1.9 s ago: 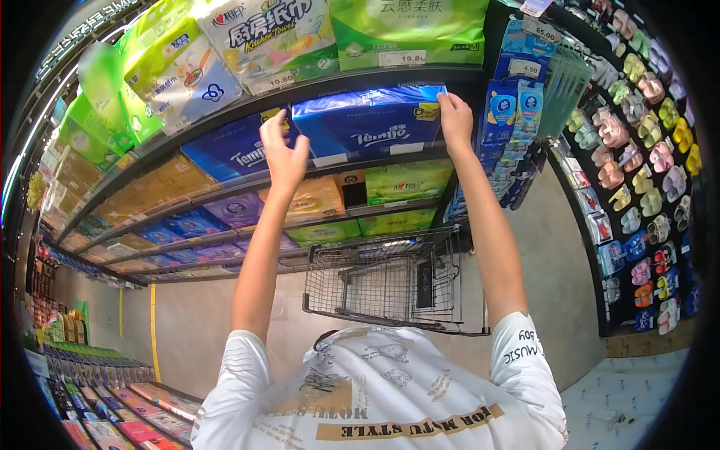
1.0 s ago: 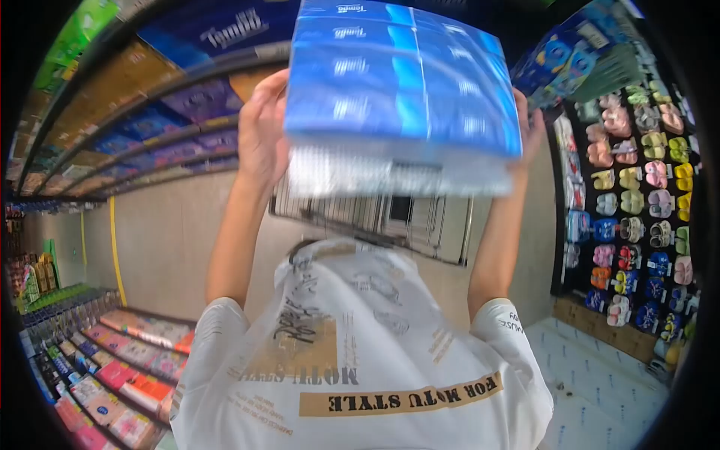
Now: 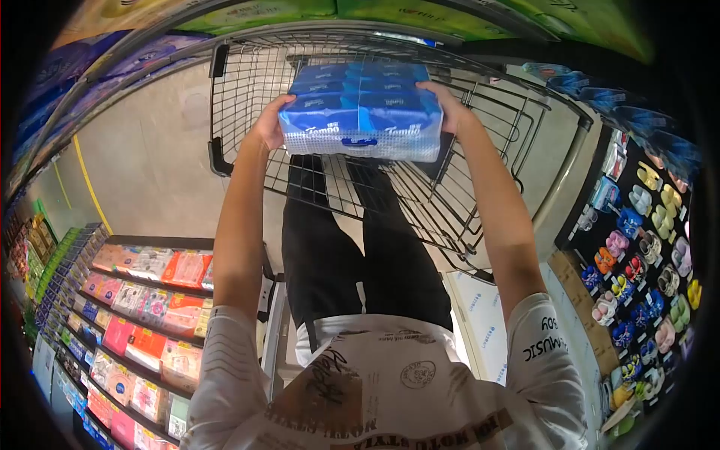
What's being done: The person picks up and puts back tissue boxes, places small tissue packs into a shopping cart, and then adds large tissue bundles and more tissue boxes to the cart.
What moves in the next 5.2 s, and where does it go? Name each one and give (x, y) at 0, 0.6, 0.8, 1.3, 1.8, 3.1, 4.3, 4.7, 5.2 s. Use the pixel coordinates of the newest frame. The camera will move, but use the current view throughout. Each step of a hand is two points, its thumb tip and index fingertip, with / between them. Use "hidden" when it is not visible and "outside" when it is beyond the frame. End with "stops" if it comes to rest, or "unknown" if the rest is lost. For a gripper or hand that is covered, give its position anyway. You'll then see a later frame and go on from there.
blue Tempo tissue bundle: (360, 110) (398, 127) (403, 135) (408, 128) (425, 196) stops
blue Tempo tissue bundle: hidden hidden hidden hidden hidden (241, 339) (399, 157) (364, 135) (142, 217)
wire shopping cart: (371, 152) (371, 152) (371, 152) (371, 152) (371, 152) (371, 152) (371, 152) (371, 152) (378, 177)
left hand: (294, 97)/(310, 102) (340, 154)/(357, 149) (357, 163)/(372, 157) (390, 164)/(393, 164) unknown
right hand: (420, 81)/(411, 92) (429, 74)/(425, 85) (415, 75)/(419, 80) (405, 120)/(425, 83) unknown

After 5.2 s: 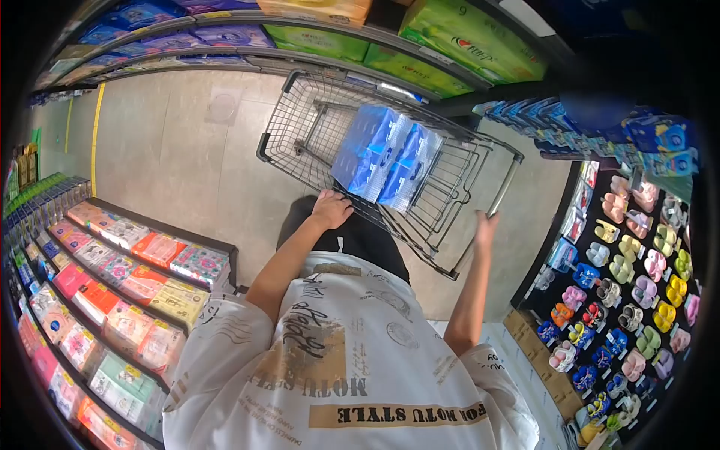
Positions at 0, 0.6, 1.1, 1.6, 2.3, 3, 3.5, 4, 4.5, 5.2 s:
wire shopping cart: (377, 160) (332, 159) (235, 159) (161, 175) (126, 160) (116, 172) (123, 183) (126, 179) (116, 179) (119, 178)
gold tissue pack: hidden hidden hidden hidden hidden hidden (102, 184) (122, 182) (104, 190) (104, 190)
left hand: (351, 210)/(348, 204) (336, 230)/(324, 208) (321, 232)/(306, 206) (240, 213)/(215, 196) (169, 193)/(168, 195) (158, 200)/(158, 209) (157, 208)/(160, 218) (156, 214)/(156, 224) (150, 227)/(153, 234) (152, 231)/(161, 237)
right hand: (477, 213)/(505, 212) (433, 202)/(461, 186) (321, 197)/(354, 158) (235, 153)/(225, 127) unknown

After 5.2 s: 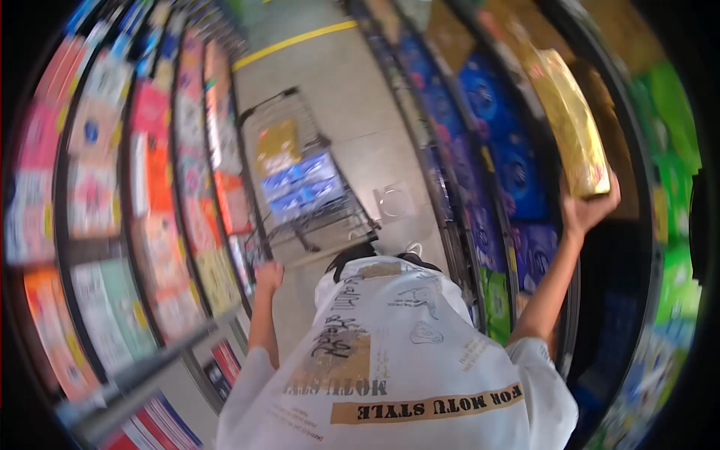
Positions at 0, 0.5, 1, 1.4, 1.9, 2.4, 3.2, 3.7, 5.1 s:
wire shopping cart: (298, 174) (292, 175) (288, 175) (288, 166) (280, 175) (289, 141) (288, 134) (276, 132) (271, 138)
gold tissue pack: (568, 121) (321, 110) (262, 142) (252, 124) (252, 124) (252, 124) (252, 124) (252, 124) (240, 109)
gold tissue pack: (537, 40) (537, 40) (537, 40) (537, 40) (537, 40) (537, 40) (528, 34) (390, 7) (274, 143)
left hand: (279, 263)/(276, 269) (287, 263)/(284, 268) (287, 265)/(286, 270) (287, 255)/(284, 262) (286, 243)/(284, 249) (300, 205)/(295, 209) (298, 207)/(295, 213) (293, 199)/(291, 200) (235, 129)/(246, 130)
right hand: (567, 170)/(606, 168) (377, 119)/(394, 104) (280, 145)/(291, 152) (325, 219)/(324, 211) (351, 223)/(347, 211) (510, 86)/(544, 74) (542, 78)/(603, 76) (389, 39)/outside (258, 94)/(265, 107)

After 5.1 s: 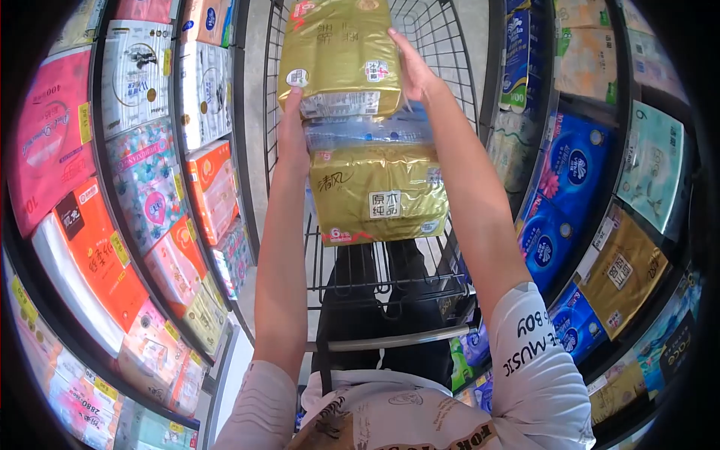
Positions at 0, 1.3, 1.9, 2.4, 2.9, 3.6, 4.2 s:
wire shopping cart: (371, 157) (371, 157) (371, 157) (371, 157) (371, 157) (375, 150) (409, 77)
gold tissue pack: (340, 56) (357, 59) stops
gold tissue pack: (377, 191) (377, 189) (416, 186) (441, 89) (419, 59) (599, 27) (599, 27)
left hand: (295, 88)/(313, 88) (323, 187)/(308, 172) (333, 202)/(314, 172) outside outside (281, 285)/(255, 268) (316, 223)/(292, 204)
right hand: (392, 30)/(371, 46) (399, 118)/(416, 85) (411, 205)/(467, 163) (442, 99)/(417, 90) (407, 96)/(428, 82) (430, 336)/(432, 326) (468, 271)/(480, 247)

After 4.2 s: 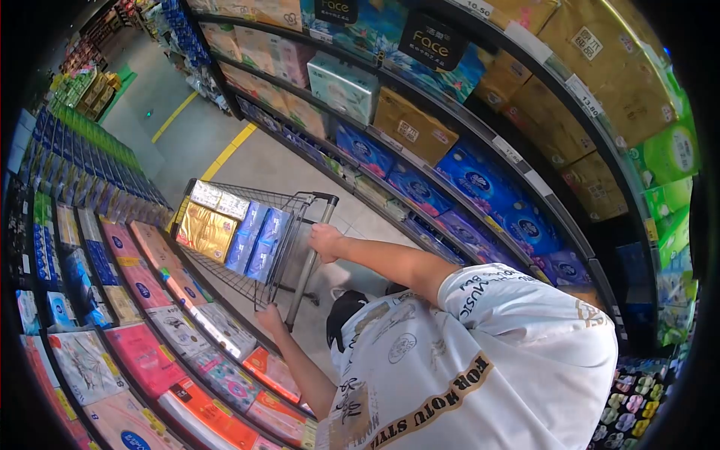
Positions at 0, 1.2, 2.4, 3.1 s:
wire shopping cart: (250, 238) (259, 201) stops
teal floral Face tissue pack: (433, 53) (433, 55) (425, 56) (400, 58)
teal floral Face tissue pack: (343, 17) (343, 17) (352, 6) (322, 25)
left hand: (272, 305)/(263, 309) (262, 228)/(242, 214) (324, 24)/outside (294, 37)/(307, 4)
right hand: (326, 256)/(317, 245) (456, 69)/(470, 86) (456, 81)/(487, 60) (471, 101)/(473, 80)

